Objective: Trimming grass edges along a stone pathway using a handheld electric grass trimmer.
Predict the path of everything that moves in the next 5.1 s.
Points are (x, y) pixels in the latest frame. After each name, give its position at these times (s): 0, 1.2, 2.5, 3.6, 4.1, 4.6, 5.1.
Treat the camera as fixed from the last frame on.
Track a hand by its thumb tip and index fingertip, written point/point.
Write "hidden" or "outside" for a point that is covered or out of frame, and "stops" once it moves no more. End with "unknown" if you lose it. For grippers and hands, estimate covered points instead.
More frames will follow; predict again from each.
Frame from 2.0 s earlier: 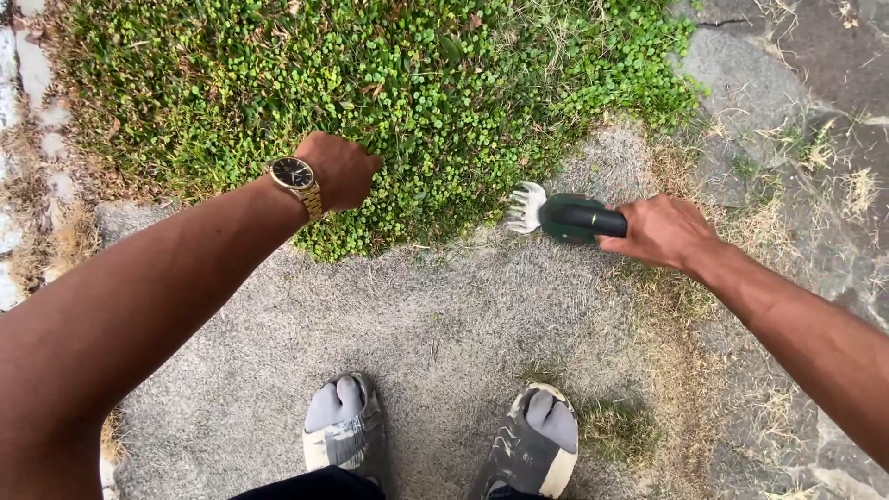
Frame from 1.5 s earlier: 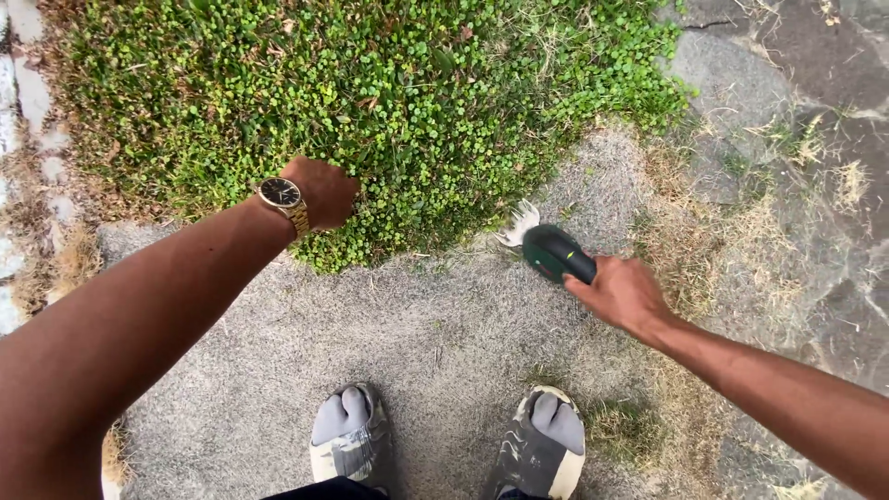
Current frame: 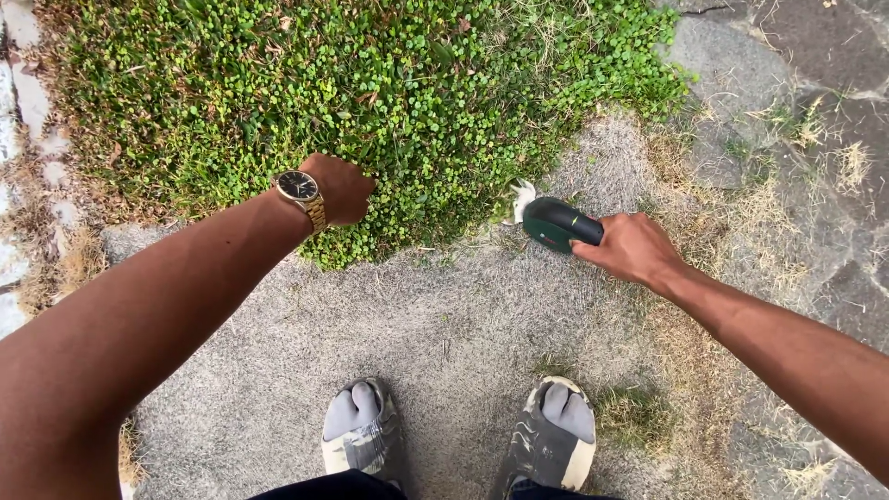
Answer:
green cordless grass trimmer: (557, 224) (517, 216) (447, 233) (363, 261) (341, 260) (300, 233) (259, 221)
left hand: (353, 197)/(347, 200) (333, 185)/(333, 181) (243, 173)/(231, 184) (240, 187)/(228, 198) (155, 187)/(147, 212) (128, 182)/(130, 208) (99, 177)/(91, 190)
right hand: (582, 250)/(592, 240) (551, 236)/(555, 223) (485, 248)/(490, 238) (376, 294)/(397, 279) (352, 287)/(375, 282) (307, 266)/(335, 249) (276, 249)/(296, 228)

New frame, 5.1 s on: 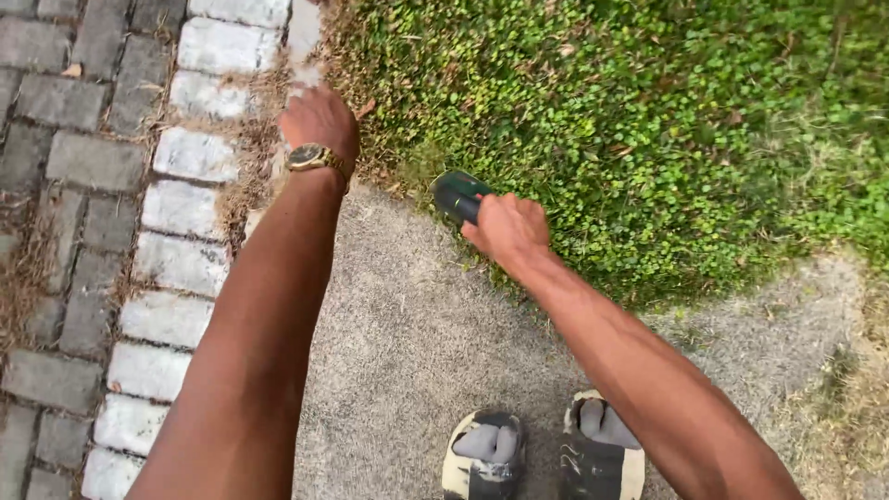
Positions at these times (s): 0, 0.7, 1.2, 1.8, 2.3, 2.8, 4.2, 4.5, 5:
green cordless grass trimmer: (461, 199) (401, 179) (380, 174) (366, 170) (368, 118) (557, 116) (603, 337) (577, 345) (559, 311)
left hand: (334, 101)/(320, 110) (214, 163)/(214, 176) (236, 162)/(234, 173) (233, 164)/(226, 186) (249, 180)/(245, 197) (454, 207)/(410, 190) (368, 103)/(408, 48) (385, 213)/(407, 185) (381, 214)/(397, 178)
right hand: (467, 232)/(489, 218) (410, 214)/(432, 200) (393, 204)/(413, 188) (375, 199)/(394, 187) (371, 124)/(373, 143) (566, 136)/(584, 162) (632, 356)/(647, 371) (592, 353)/(616, 374) (578, 314)/(592, 338)

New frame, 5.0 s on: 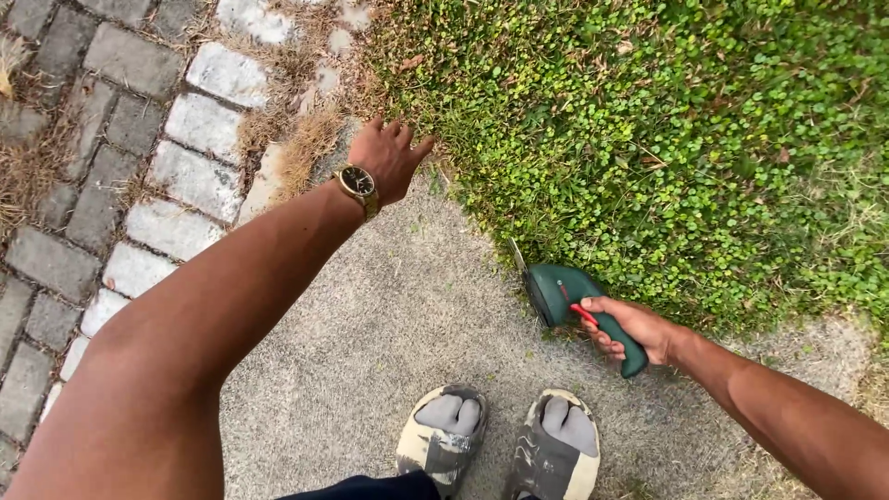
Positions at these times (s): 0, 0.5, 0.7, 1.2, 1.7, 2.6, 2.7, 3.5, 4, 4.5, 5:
green cordless grass trimmer: (568, 296) (559, 285) (545, 265) (543, 242) (536, 220) (528, 220) (527, 221) (533, 229) (514, 191) (592, 196) (560, 250)
left hand: (409, 168)/(431, 135) (409, 160)/(409, 141) (414, 159)/(411, 139) (396, 173)/(391, 156) (410, 147)/(394, 142) (388, 214)/(381, 210) (391, 219)/(386, 206) (417, 221)/(403, 218) (421, 207)/(414, 200) (450, 214)/(472, 193) (475, 183)/(477, 174)
right hand: (587, 301)/(596, 327) (576, 292)/(586, 316) (559, 274)/(568, 300) (557, 249)/(568, 272) (550, 224)/(561, 248) (544, 223)/(555, 247) (542, 224)/(555, 246) (552, 234)/(564, 261) (530, 201)/(540, 226) (605, 211)/(611, 237) (577, 275)/(597, 291)

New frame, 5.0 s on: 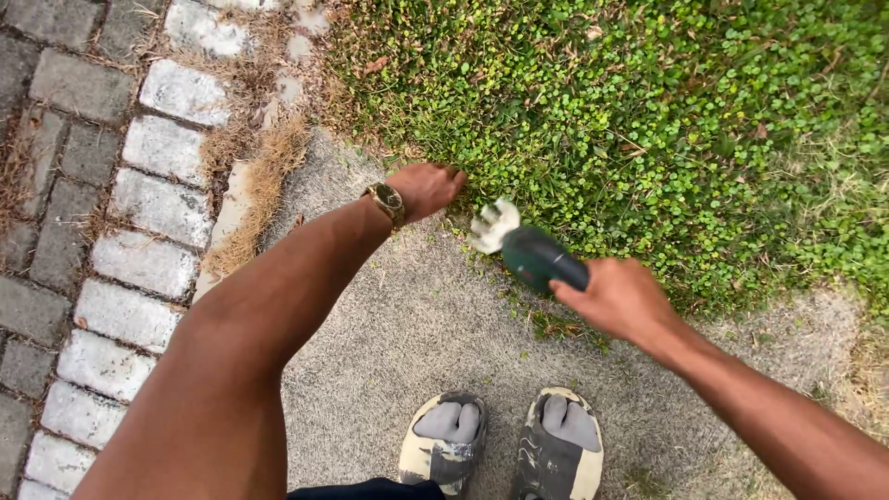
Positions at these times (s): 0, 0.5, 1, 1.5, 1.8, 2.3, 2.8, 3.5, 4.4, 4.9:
green cordless grass trimmer: (540, 258) (540, 223) (519, 214) (512, 208) (506, 209) (494, 204) (559, 167) (680, 309) (633, 281) (578, 274)
left hand: (449, 189)/(451, 178) (443, 189)/(435, 206) (434, 179)/(431, 187) (428, 178)/(428, 185) (433, 175)/(432, 185) (444, 169)/(434, 178) (462, 144)/(462, 155) (508, 148)/(530, 138) (392, 161)/(377, 174) (394, 162)/(377, 173)
right hand: (559, 285)/(580, 299) (549, 261)/(587, 259) (525, 251)/(559, 248) (519, 243)/(551, 241) (514, 244)/(543, 244) (502, 241)/(526, 236) (572, 206)/(602, 206) (708, 351)/(728, 337) (664, 321)/(677, 301) (596, 311)/(614, 305)

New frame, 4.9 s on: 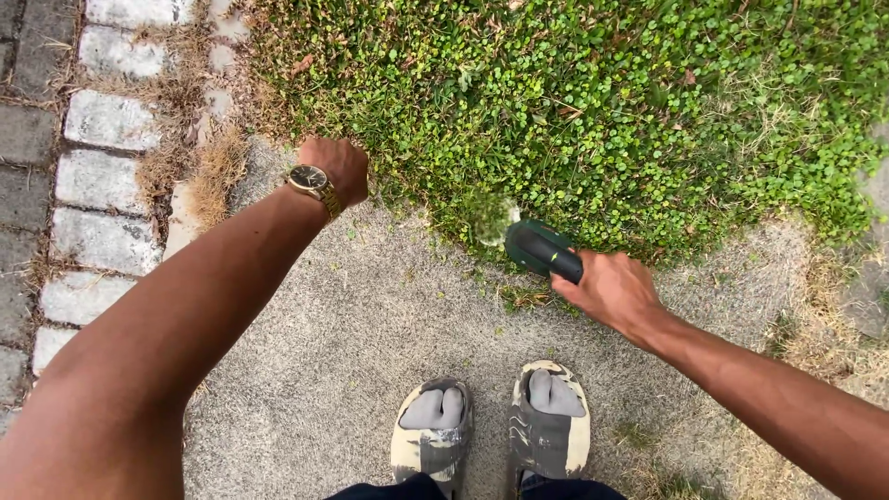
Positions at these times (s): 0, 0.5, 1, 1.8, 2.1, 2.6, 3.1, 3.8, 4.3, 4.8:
green cordless grass trimmer: (539, 249) (509, 223) (470, 181) (427, 140) (402, 123) (330, 65) (553, 109) (686, 243) (616, 247) (574, 239)
left hand: (349, 170)/(335, 183) (345, 173)/(331, 185) (328, 168)/(318, 184) (304, 176)/(298, 194) (305, 178)/(297, 196) (299, 196)/(293, 213) (397, 229)/(434, 209) (441, 175)/(437, 130) (366, 177)/(373, 155) (362, 173)/(370, 154)
right hand: (561, 280)/(578, 272) (524, 253)/(544, 247) (481, 207)/(502, 196) (443, 163)/(471, 157) (421, 145)/(451, 141) (336, 74)/(363, 95) (580, 136)/(617, 132) (725, 276)/(734, 249) (648, 279)/(663, 271) (599, 267)/(614, 258)

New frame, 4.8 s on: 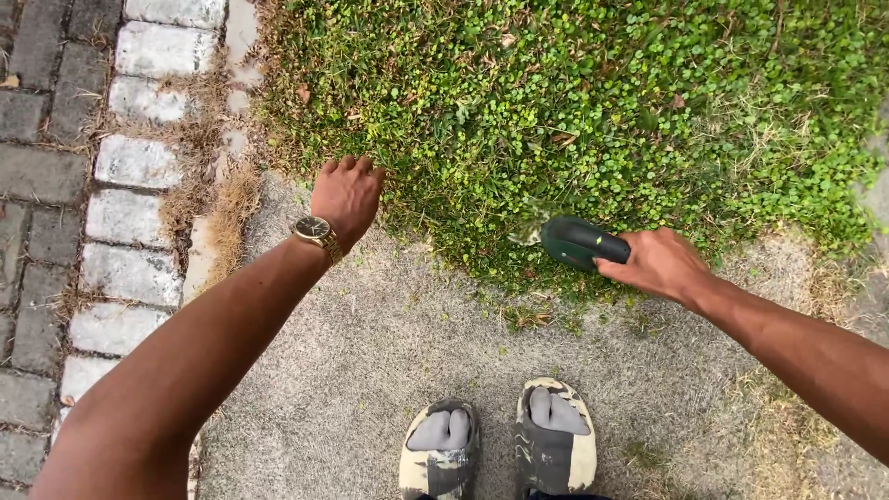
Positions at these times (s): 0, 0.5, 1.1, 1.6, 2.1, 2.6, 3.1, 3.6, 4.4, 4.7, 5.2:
green cordless grass trimmer: (578, 243) (526, 214) (456, 157) (400, 113) (542, 160) (714, 224) (642, 243) (591, 214) (557, 189) (560, 251) (640, 218)
left hand: (368, 189)/(375, 170) (356, 194)/(346, 209) (354, 195)/(342, 212) (350, 194)/(344, 211) (372, 194)/(361, 172) (519, 260)/(548, 237) (443, 142)/(457, 95) (434, 168)/(443, 123) (422, 195)/(420, 161) (376, 171)/(384, 151) (447, 211)/(471, 190)
right hand: (604, 269)/(619, 260) (547, 240)/(561, 233) (473, 179)/(501, 176) (413, 134)/(437, 129) (552, 174)/(582, 193) (731, 255)/(760, 270) (667, 276)/(693, 274) (619, 242)/(639, 233) (602, 214)/(621, 203) (594, 273)/(609, 263) (649, 238)/(680, 266)

